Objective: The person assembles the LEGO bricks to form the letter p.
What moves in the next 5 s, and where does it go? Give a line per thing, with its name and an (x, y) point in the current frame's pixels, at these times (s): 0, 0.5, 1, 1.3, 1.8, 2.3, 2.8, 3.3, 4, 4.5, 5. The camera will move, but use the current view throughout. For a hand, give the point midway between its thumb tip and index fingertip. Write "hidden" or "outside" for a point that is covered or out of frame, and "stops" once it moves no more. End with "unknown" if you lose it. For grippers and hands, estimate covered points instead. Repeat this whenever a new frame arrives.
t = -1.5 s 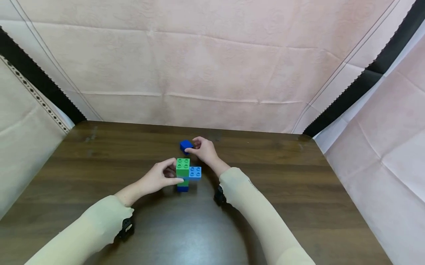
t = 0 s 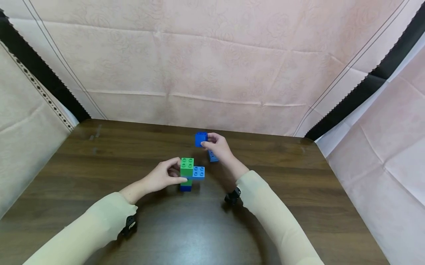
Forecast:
dark blue square brick: (201, 139) (214, 141) (223, 148) (224, 151) (219, 161) (218, 161) (218, 161) stops
green and blue brick stack: (189, 174) (191, 173) (197, 172) stops
left hand: (183, 175) (187, 174) (192, 174) (194, 172) stops
right hand: (202, 139) (212, 141) (220, 147) (221, 150) (216, 160) (215, 161) stops

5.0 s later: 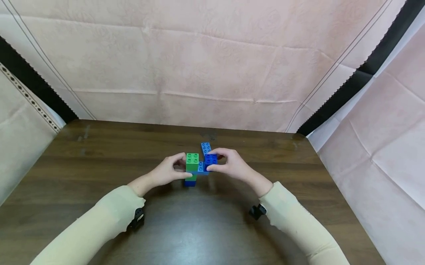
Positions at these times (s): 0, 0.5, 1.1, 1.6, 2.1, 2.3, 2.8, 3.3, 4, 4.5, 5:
light blue long brick: (206, 148) (206, 148) (206, 149) (209, 148) (216, 141) (218, 140) (218, 139) (214, 139) (201, 151) (201, 153) (201, 155)
right hand: (206, 160) (215, 147) (205, 151) (212, 150) (217, 143) (219, 142) (219, 141) (215, 140) (202, 151) (203, 153) (202, 154)

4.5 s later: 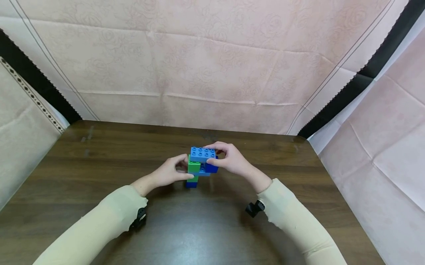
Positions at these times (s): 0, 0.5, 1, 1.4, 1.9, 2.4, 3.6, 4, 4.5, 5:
right hand: (204, 155) (203, 156) (195, 154) (194, 155) (193, 156) (196, 156) (193, 156) (191, 157) (204, 157) (211, 152)

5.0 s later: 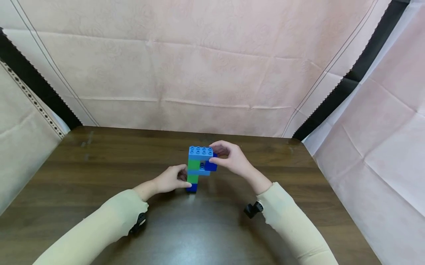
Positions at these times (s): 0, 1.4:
dark blue square brick: (211, 166) (222, 162)
light blue long brick: (201, 153) (212, 152)
green and blue brick stack: (194, 175) (207, 176)
left hand: (190, 180) (201, 187)
right hand: (208, 154) (218, 153)

